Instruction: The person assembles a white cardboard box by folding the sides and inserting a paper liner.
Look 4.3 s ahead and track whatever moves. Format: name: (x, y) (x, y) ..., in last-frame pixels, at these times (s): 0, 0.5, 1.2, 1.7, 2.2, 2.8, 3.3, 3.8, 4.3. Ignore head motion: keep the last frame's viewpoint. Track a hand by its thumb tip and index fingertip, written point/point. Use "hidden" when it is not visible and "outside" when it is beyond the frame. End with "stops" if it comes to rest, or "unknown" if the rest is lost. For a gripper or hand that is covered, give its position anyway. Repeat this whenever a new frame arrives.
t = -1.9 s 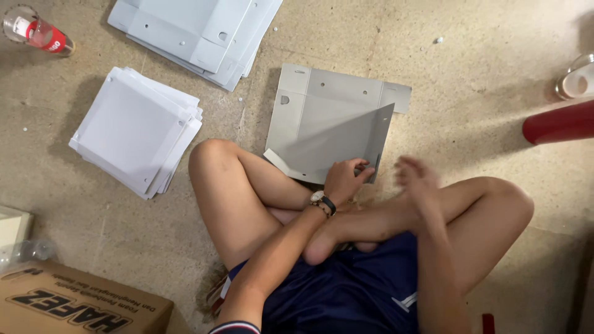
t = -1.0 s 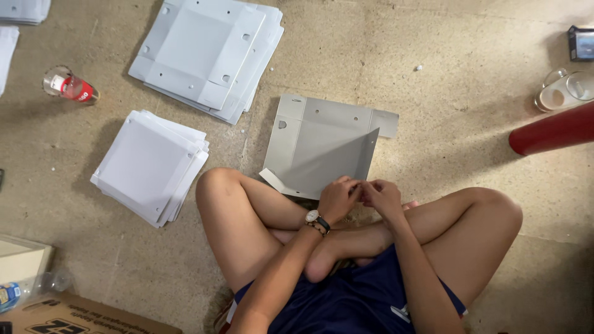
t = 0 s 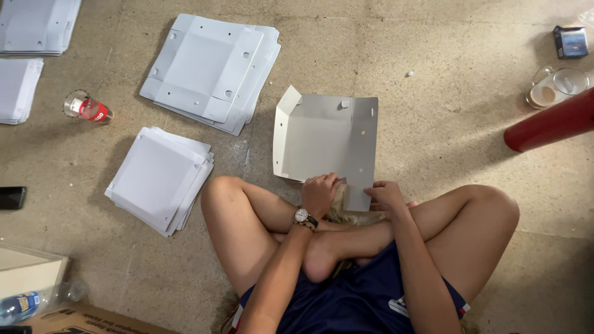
deep grey-and-white cardboard box base: (325, 142) (314, 146) (320, 146) (307, 144) (305, 148) (305, 150) (309, 149) stops
left hand: (341, 181)/(335, 181) (342, 177)/(342, 177) (355, 192)/(347, 179) (340, 171)/(341, 167) (333, 177)/(343, 166) (343, 180)/(348, 171) (351, 190)/(354, 177) (345, 189)/(349, 187) (286, 184)/(288, 165)
right hand: (364, 190)/(369, 187) (368, 177)/(368, 175) (373, 169)/(378, 174) (341, 179)/(351, 181) (351, 180)/(358, 180) (350, 183)/(350, 184) (351, 182)/(349, 184) (359, 189)/(352, 192) (352, 179)/(368, 173)

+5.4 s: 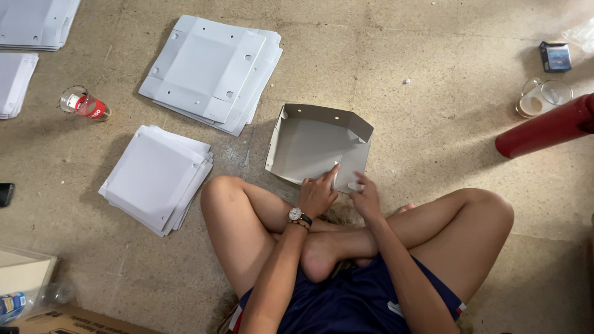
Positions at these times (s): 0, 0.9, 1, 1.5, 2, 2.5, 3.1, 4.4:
left hand: (333, 190)/(339, 163) (336, 193)/(343, 167) (338, 193)/(344, 167) (344, 196)/(340, 165) (346, 198)/(346, 175) (307, 194)/(319, 192) (356, 176)/(360, 165) (340, 181)/(349, 175)
right hand: (352, 194)/(355, 175) (350, 185)/(354, 178) (349, 184)/(354, 178) (343, 186)/(353, 181) (349, 187)/(348, 179) (361, 172)/(368, 177) (358, 183)/(367, 176) (358, 184)/(366, 175)

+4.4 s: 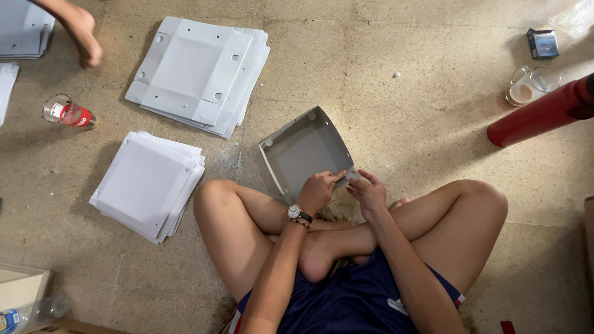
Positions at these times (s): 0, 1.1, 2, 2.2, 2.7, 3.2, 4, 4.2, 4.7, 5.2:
deep grey-and-white cardboard box base: (305, 153) (320, 150) (327, 141) (329, 133) (336, 116) stops
shallow grey-and-white cardboard box lid: (144, 186) (144, 186) (144, 186) (144, 186) (144, 186) (137, 182) (167, 118) (320, 175) (329, 191) (327, 215)
left hand: (333, 179)/(342, 173) (337, 195)/(349, 185) (313, 171)/(294, 144) (316, 165)/(298, 146) (195, 161)/(179, 149) (177, 196)/(165, 183) (82, 142)/(92, 166) (256, 170)/(256, 164) (295, 169)/(281, 155) (283, 167)/(258, 146)
right hand: (352, 181)/(360, 171) (350, 175)/(363, 170) (361, 167)/(382, 159) (371, 165)/(395, 157) (380, 172)/(403, 166) (375, 170)/(391, 162) (389, 166)/(406, 154) (395, 157)/(389, 149) (371, 172)/(378, 147) (361, 174)/(362, 157)

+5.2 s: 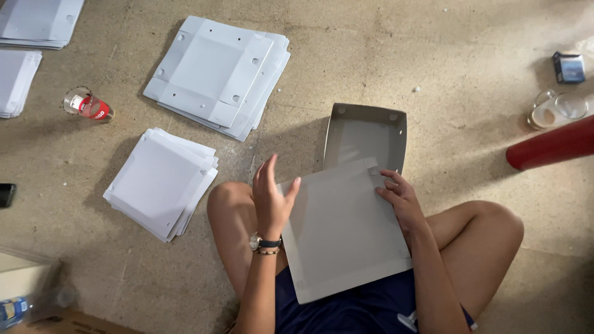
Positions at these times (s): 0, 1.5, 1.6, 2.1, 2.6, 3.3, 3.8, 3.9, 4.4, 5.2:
shallow grey-and-white cardboard box lid: (343, 229) (327, 244) (310, 229) (311, 168) (308, 166) (309, 167) (313, 166) (316, 167) (324, 171) (331, 163)
left hand: (302, 178)/(279, 155) (358, 174)/(367, 176) (360, 171)/(367, 177) (349, 185)/(354, 191) (345, 188)/(345, 171) (344, 180)/(347, 178) (346, 183)/(353, 178) (351, 184)/(357, 179) (368, 195)/(366, 182) (378, 184)/(374, 186)
right hand: (378, 190)/(380, 173) (367, 193)/(362, 188) (365, 194)/(362, 189) (347, 200)/(350, 191) (345, 194)/(346, 192) (353, 192)/(352, 191) (356, 193)/(356, 192) (360, 193)/(361, 193) (370, 193)/(372, 193) (373, 190)/(383, 178)

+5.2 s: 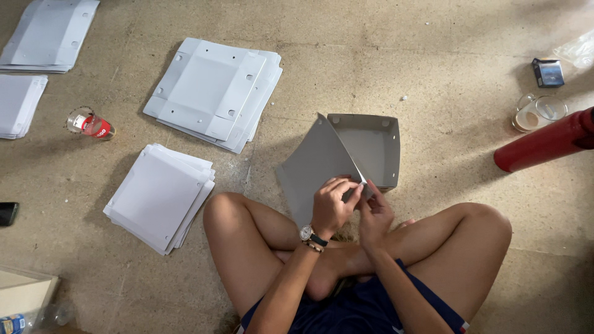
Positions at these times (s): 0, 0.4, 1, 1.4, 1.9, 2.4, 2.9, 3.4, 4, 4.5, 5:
shallow grey-and-white cardboard box lid: (318, 169) (394, 214) (358, 253) (369, 229) (338, 211) (330, 172) (320, 193) (313, 192) stops
left hand: (364, 187)/(360, 189) (395, 194)/(384, 197) (348, 187)/(346, 189) (375, 171)/(374, 170) (369, 164)/(368, 160) (373, 164)/(371, 162) (351, 181)/(349, 178) (348, 182)/(348, 180) (349, 183)/(350, 179) (348, 185)/(352, 181) (350, 188)/(354, 183)
right hand: (361, 194)/(371, 182) (422, 183)/(426, 175) (360, 191)/(359, 184) (391, 169)/(390, 160) (386, 164)/(385, 154) (385, 166)/(387, 160) (367, 182)/(367, 180) (358, 182)/(359, 178) (355, 183)/(357, 182) stops

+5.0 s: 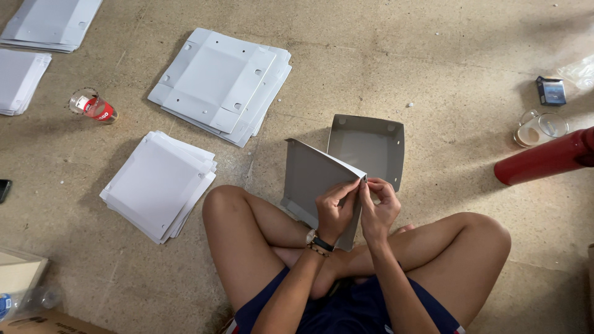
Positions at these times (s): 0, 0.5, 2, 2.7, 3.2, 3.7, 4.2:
shallow grey-and-white cardboard box lid: (320, 188) (322, 186) (323, 178) (322, 169) (332, 181) (329, 172) (322, 168)
left hand: (358, 185)/(363, 180) (358, 186)/(362, 178) (359, 187)/(362, 177) (372, 200)/(366, 177) (360, 239)/(356, 220) (361, 220)/(357, 218) (352, 202)/(352, 202)
right hand: (361, 183)/(364, 184) (362, 184)/(365, 184) (354, 197)/(362, 178) (352, 198)/(370, 177) (376, 187)/(386, 174) (380, 184)/(381, 184) (366, 205)/(364, 203)

